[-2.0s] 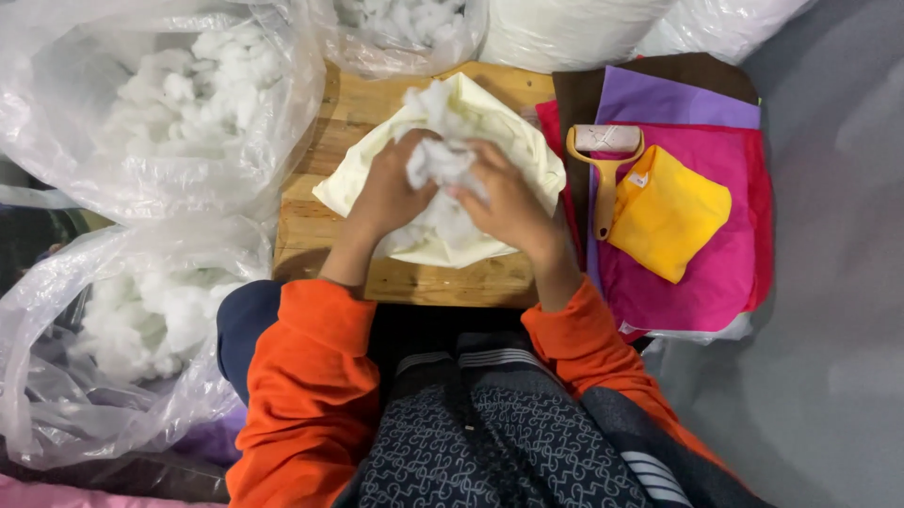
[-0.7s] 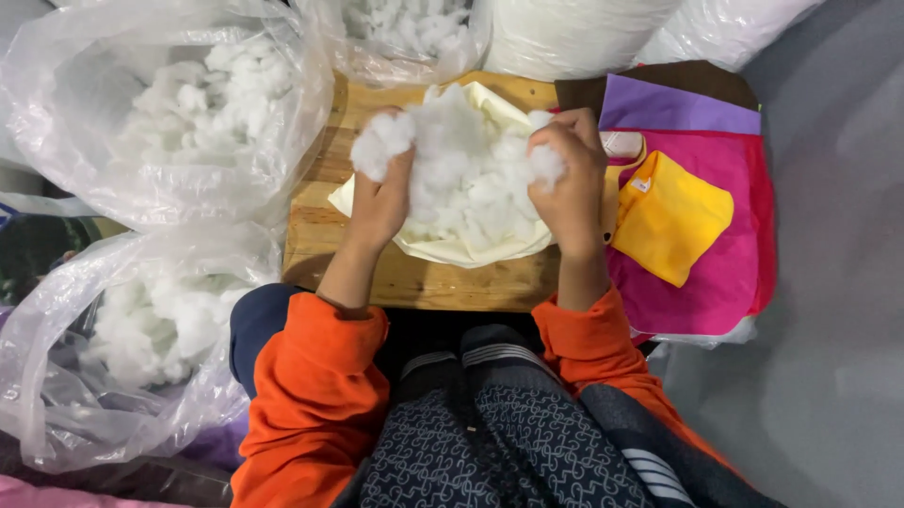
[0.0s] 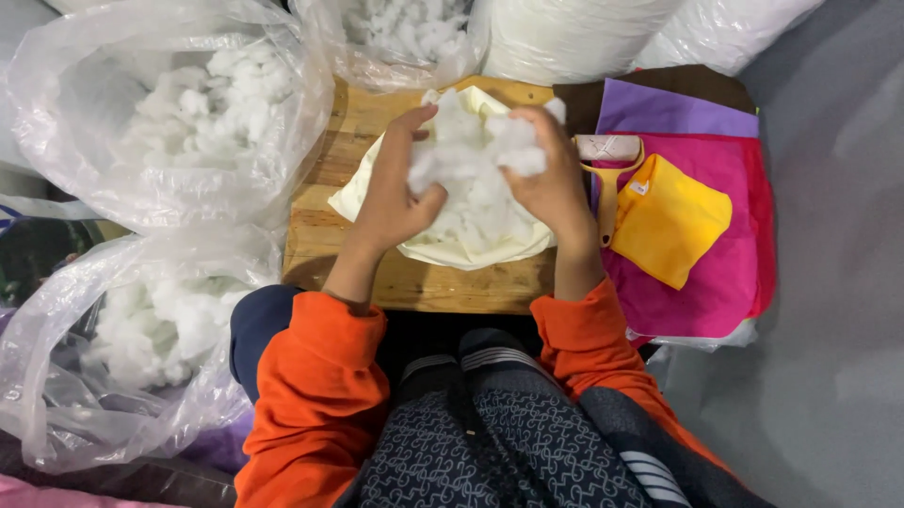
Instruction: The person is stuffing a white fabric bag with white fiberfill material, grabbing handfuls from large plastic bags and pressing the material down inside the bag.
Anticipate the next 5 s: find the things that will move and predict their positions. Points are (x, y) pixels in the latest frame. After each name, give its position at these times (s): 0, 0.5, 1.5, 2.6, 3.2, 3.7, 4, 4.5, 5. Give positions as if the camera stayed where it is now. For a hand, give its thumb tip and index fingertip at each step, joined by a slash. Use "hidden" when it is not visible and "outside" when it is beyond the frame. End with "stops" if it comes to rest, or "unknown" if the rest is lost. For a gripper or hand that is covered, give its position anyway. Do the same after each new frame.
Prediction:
cream-white fabric bag: (452, 179) (452, 179) (452, 179) (480, 185) (470, 174) (486, 180) (482, 180) (476, 183) (474, 176)
handful of white fiberfill: (469, 155) (467, 186) hidden hidden hidden hidden hidden hidden hidden
left hand: (435, 184)/(436, 106) (409, 206)/(423, 198) (426, 198)/(459, 185) (396, 176)/(409, 152) (331, 155)/(357, 133) (389, 204)/(390, 106) (473, 179)/(475, 170) (480, 216)/(487, 149) (459, 180)/(452, 162)
right hand: (502, 167)/(510, 112) (509, 177)/(493, 154) (548, 186)/(532, 157) (591, 179)/(574, 164) (629, 167)/(595, 175) (577, 198)/(607, 139) (484, 210)/(472, 179) (513, 192)/(499, 166) (505, 184)/(491, 167)

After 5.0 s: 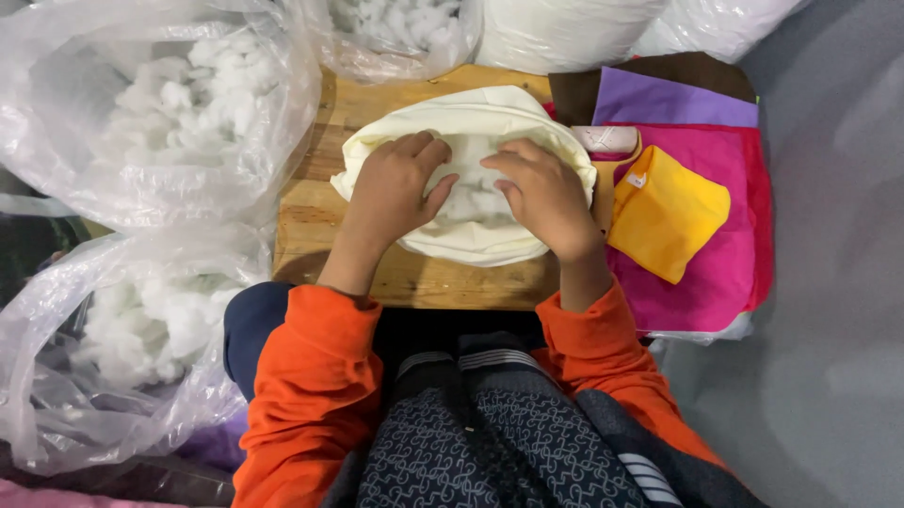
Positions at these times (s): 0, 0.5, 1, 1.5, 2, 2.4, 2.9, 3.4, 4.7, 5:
handful of white fiberfill: hidden hidden hidden (175, 71) (108, 50) (279, 31) (418, 85) (480, 150) (438, 149) (428, 146)
left hand: (451, 181)/(443, 163) (386, 163)/(381, 155) (114, 134)/(94, 100) (101, 96)/(78, 75) (132, 74)/(32, 59) (168, 101)/(61, 42) (467, 202)/(447, 111) (431, 145)/(430, 121) (448, 150)/(423, 112) (453, 152)/(428, 111)
right hand: (497, 184)/(483, 167) (425, 200)/(417, 187) (193, 148)/(152, 88) (180, 111)/(188, 102) (114, 71)/(114, 23) (281, 51)/outside (420, 159)/(435, 94) (569, 186)/(558, 146) (498, 200)/(517, 155) (500, 163)/(493, 163)

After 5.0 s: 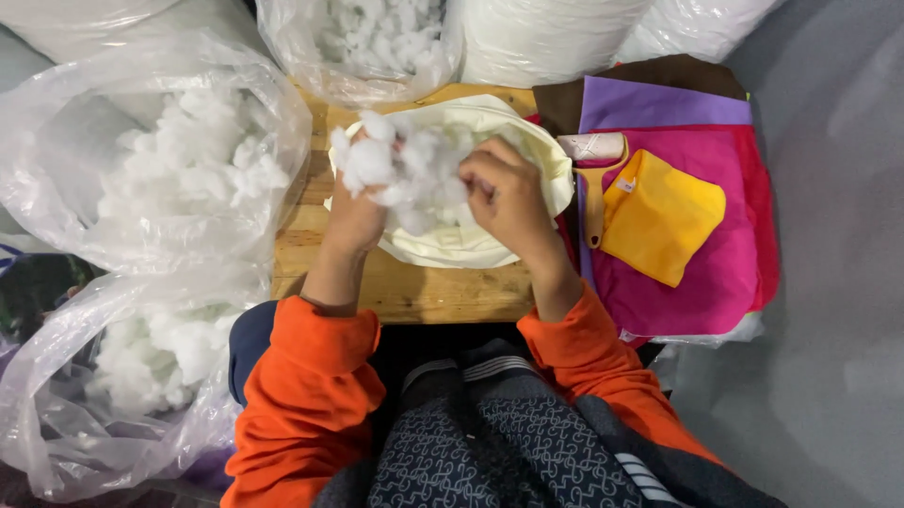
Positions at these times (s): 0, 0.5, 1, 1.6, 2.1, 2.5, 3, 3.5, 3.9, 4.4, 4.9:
handful of white fiberfill: (401, 169) (404, 163) (431, 172) (433, 185) (421, 183) (434, 185) (436, 188) (440, 177) hidden hidden hidden
left hand: (427, 174)/(403, 136) (431, 166)/(408, 124) (448, 175)/(431, 133) (412, 189)/(405, 162) (411, 175)/(404, 158) (410, 196)/(417, 149) (425, 186)/(430, 157) (438, 204)/(441, 128) (416, 198)/(421, 167) (401, 217)/(387, 206) (417, 207)/(421, 170)
right hand: (472, 181)/(464, 182) (451, 222)/(453, 218) (462, 183)/(457, 178) (467, 212)/(455, 187) (497, 165)/(483, 168) (468, 206)/(452, 168) (418, 202)/(418, 178) (449, 196)/(435, 156) (501, 192)/(490, 130) (520, 178)/(516, 162) (495, 192)/(484, 182)

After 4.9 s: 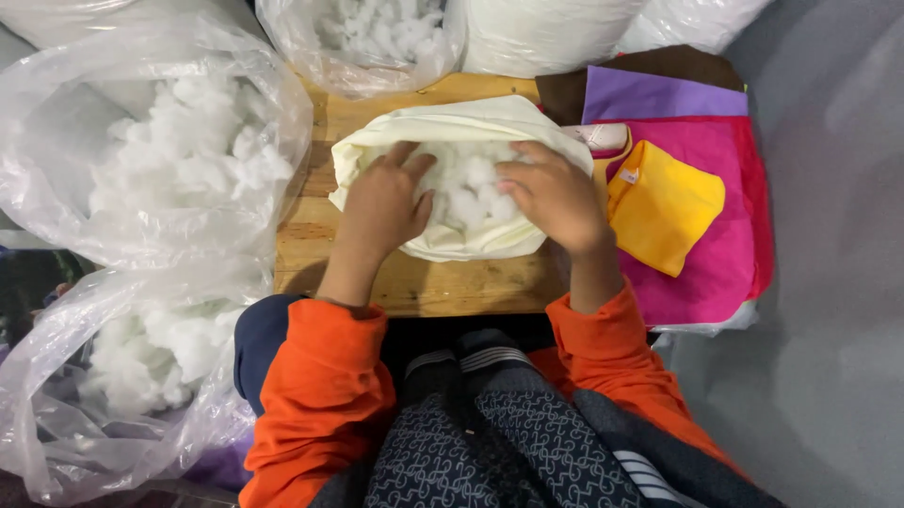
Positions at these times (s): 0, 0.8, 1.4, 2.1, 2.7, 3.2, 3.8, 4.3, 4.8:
handful of white fiberfill: hidden hidden hidden hidden hidden hidden hidden (128, 146) (364, 162)
left hand: (427, 198)/(432, 161) (460, 199)/(459, 173) (362, 134)/(336, 117) (314, 161)/(332, 169) (424, 215)/(430, 156) (348, 159)/(345, 149) (142, 173)/(121, 150) (109, 129)/(63, 106) (377, 164)/(363, 132)
right hand: (506, 183)/(495, 173) (520, 181)/(512, 175) (501, 222)/(499, 224) (482, 202)/(508, 134) (519, 171)/(509, 152) (444, 196)/(442, 183) (192, 186)/(178, 132) (172, 166)/(144, 160) (375, 182)/(358, 121)

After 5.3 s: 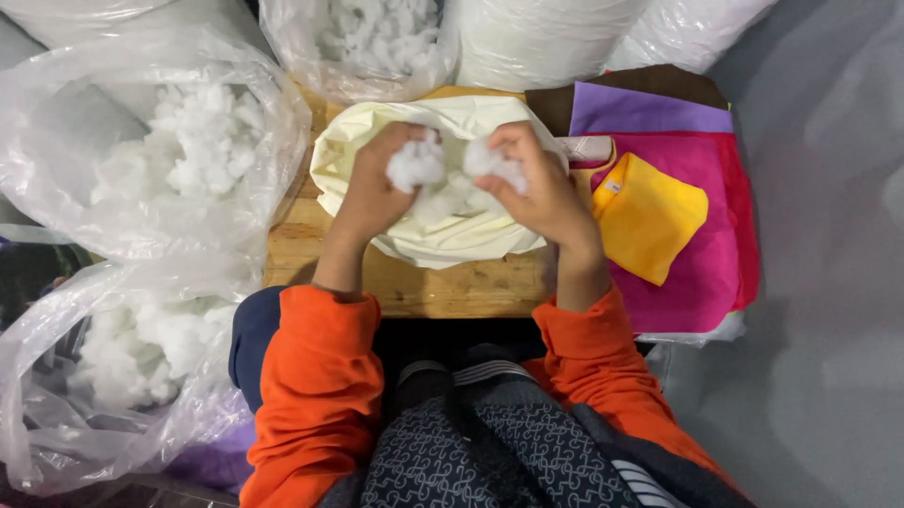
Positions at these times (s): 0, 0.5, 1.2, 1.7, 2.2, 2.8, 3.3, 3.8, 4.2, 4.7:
cream-white fabric bag: (441, 181) (441, 181) (441, 181) (441, 181) (441, 181) (441, 181) (441, 181) (441, 181) (436, 171) (439, 160)
handful of white fiberfill: (452, 162) (471, 171) (418, 160) (452, 146) (433, 178) (437, 142) (448, 157) (453, 150) hidden hidden
left hand: (430, 167)/(434, 140) (495, 222)/(476, 110) (443, 180)/(443, 112) (372, 136)/(374, 129) (458, 189)/(447, 138) (451, 171)/(424, 103) (414, 175)/(436, 131) (414, 177)/(415, 173) (397, 161)/(394, 160) (308, 118)/(301, 91)
right hand: (475, 177)/(490, 144) (491, 200)/(479, 158) (430, 207)/(428, 166) (526, 127)/(528, 121) (434, 169)/(432, 148) (468, 153)/(464, 137) (462, 169)/(465, 132) (504, 145)/(486, 136) (501, 152)/(495, 126) (549, 185)/(567, 147)

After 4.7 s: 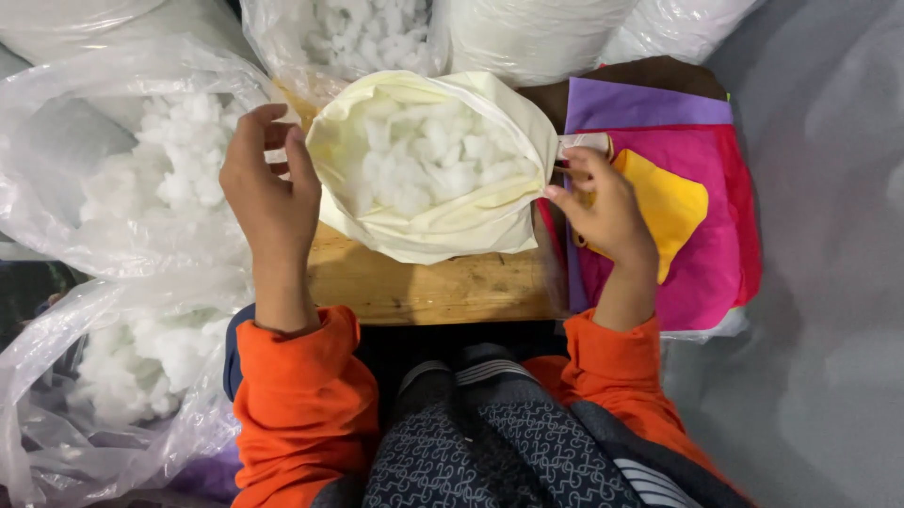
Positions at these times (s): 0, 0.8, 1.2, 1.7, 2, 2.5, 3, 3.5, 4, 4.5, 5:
cream-white fabric bag: (431, 167) (445, 189) (450, 207) (442, 194) stops
handful of white fiberfill: hidden hidden hidden hidden hidden hidden hidden (188, 152) (144, 177) (382, 149) (436, 182)
left hand: (293, 133)/(284, 105) (352, 202)/(344, 122) (412, 213)/(427, 185) (428, 218)/(432, 172) (394, 202)/(397, 178) (402, 252)/(398, 239) (134, 206)/(125, 201) (133, 179)/(112, 154) (33, 196)/(64, 104) (373, 132)/(372, 126) (440, 208)/(440, 148)
right hand: (545, 189)/(562, 150) (544, 161)/(541, 157) (436, 270)/(416, 215) (466, 239)/(436, 202) (494, 175)/(490, 166) (452, 234)/(446, 226) (164, 210)/(157, 189) (196, 172)/(203, 177) (163, 145)/(160, 124) (400, 176)/(398, 186) (459, 209)/(451, 180)

